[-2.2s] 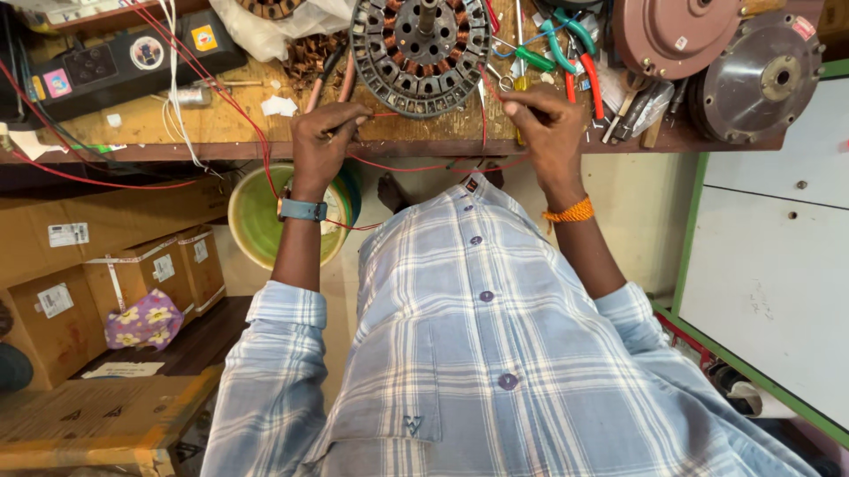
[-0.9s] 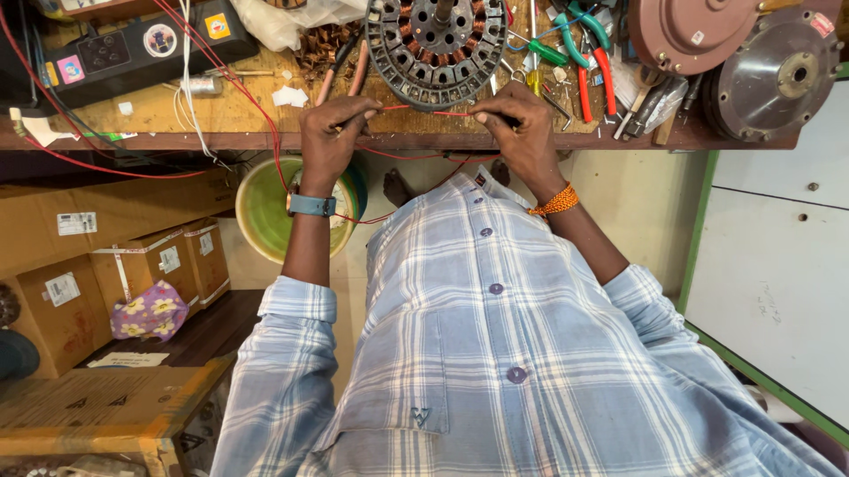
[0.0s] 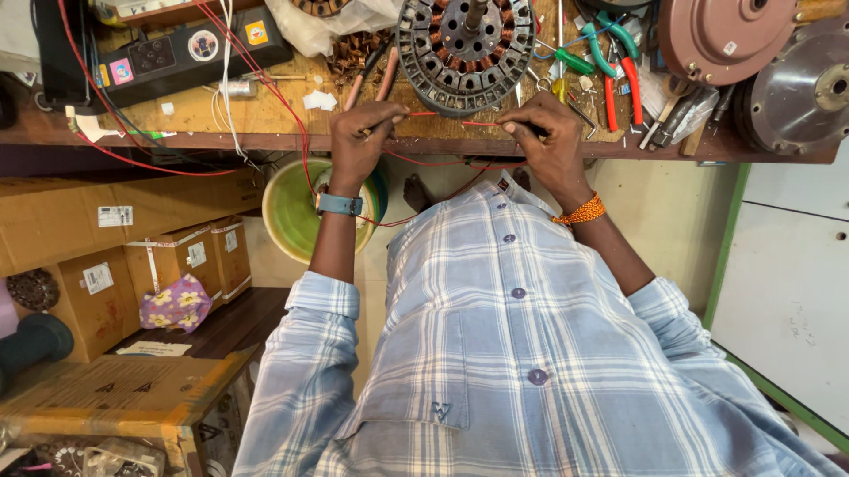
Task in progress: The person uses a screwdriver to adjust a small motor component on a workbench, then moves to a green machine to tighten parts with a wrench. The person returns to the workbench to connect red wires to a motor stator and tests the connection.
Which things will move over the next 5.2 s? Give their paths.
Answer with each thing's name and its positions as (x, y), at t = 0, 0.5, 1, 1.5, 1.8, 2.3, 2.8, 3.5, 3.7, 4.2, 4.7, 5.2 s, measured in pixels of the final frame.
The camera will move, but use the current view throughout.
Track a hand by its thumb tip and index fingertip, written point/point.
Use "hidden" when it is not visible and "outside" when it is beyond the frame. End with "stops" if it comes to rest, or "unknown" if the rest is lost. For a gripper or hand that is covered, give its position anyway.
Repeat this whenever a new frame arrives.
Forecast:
red test lead wire: (495, 125) (497, 125) (523, 105) (542, 95) (515, 124) (492, 119) (506, 112) (559, 108) (548, 124) (599, 117) (541, 75) (528, 94)
right hand: (509, 127)/(504, 119) (512, 128)/(508, 122) (536, 114)/(533, 105) (547, 103)/(543, 96) (524, 125)/(523, 115) (501, 122)/(497, 112) (519, 120)/(515, 111) (570, 118)/(564, 111) (554, 138)/(557, 115) (594, 133)/(595, 117) (551, 84)/(550, 70) (542, 96)/(541, 84)

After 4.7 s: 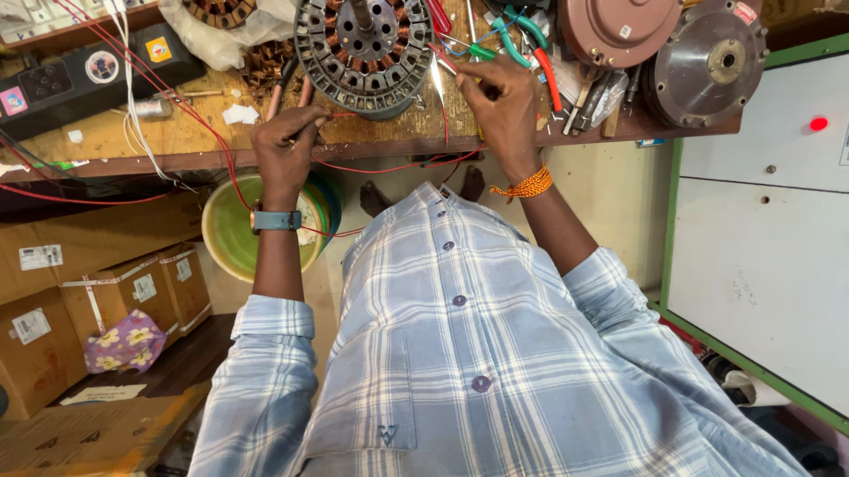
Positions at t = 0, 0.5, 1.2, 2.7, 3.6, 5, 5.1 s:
red test lead wire: (328, 115) (327, 117) (328, 120) (487, 155) (298, 243) hidden hidden
red test lead wire: (454, 70) (441, 90) (448, 87) (523, 163) (299, 202) hidden hidden
left hand: (320, 120)/(323, 109) (319, 122)/(324, 110) (319, 123)/(322, 112) (95, 14)/outside (27, 111)/outside (362, 114)/(370, 104) (367, 103)/(371, 95)
right hand: (464, 78)/(462, 66) (454, 91)/(450, 79) (464, 90)/(457, 77) (576, 116)/(579, 133) (299, 202)/(299, 182) (420, 104)/(424, 99) (409, 97)/(412, 96)

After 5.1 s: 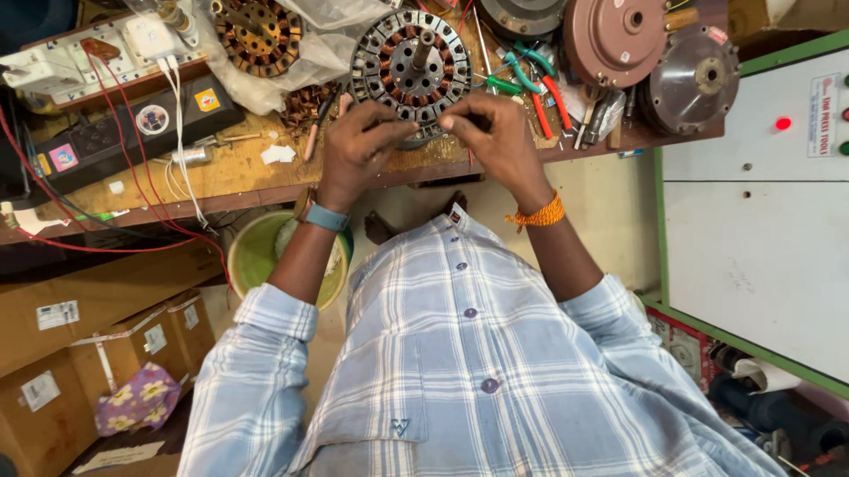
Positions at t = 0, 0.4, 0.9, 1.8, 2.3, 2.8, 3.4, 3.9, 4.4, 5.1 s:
copper-wound stator with steel shaft: (413, 69) (413, 69) (401, 70) (397, 64) (373, 60) (406, 73) hidden hidden hidden hidden
left hand: (406, 132)/(411, 125) (416, 110)/(420, 93) (380, 53)/(379, 44) (362, 60)/(364, 53) (326, 60)/(333, 115) (370, 80)/(356, 84) (660, 148)/(661, 140) outside unknown
right hand: (445, 124)/(446, 123) (424, 106)/(431, 109) (495, 109)/(481, 109) (516, 160)/(503, 161) (564, 109)/(548, 117) (527, 195)/(515, 198) (648, 273)/(640, 267) (789, 389)/(773, 378) outside outside/(819, 453)

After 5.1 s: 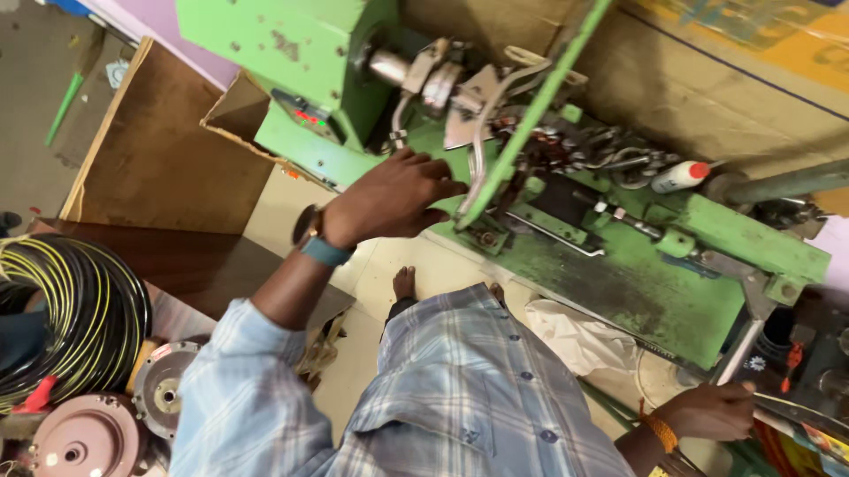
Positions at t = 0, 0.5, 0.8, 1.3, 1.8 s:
partly wound copper stator: (537, 138) (537, 138) (537, 138) (560, 143) (576, 141)
steel lever handle: (740, 347) (826, 348) (836, 350) hidden hidden
left hand: (445, 222)/(459, 191) (449, 233)/(444, 188) (461, 240)/(463, 189) (464, 238)/(486, 196) (493, 172)/(496, 148)
right hand: (766, 385)/(727, 401) outside (595, 139)/(614, 105) (592, 151)/(611, 120) (596, 153)/(612, 123)

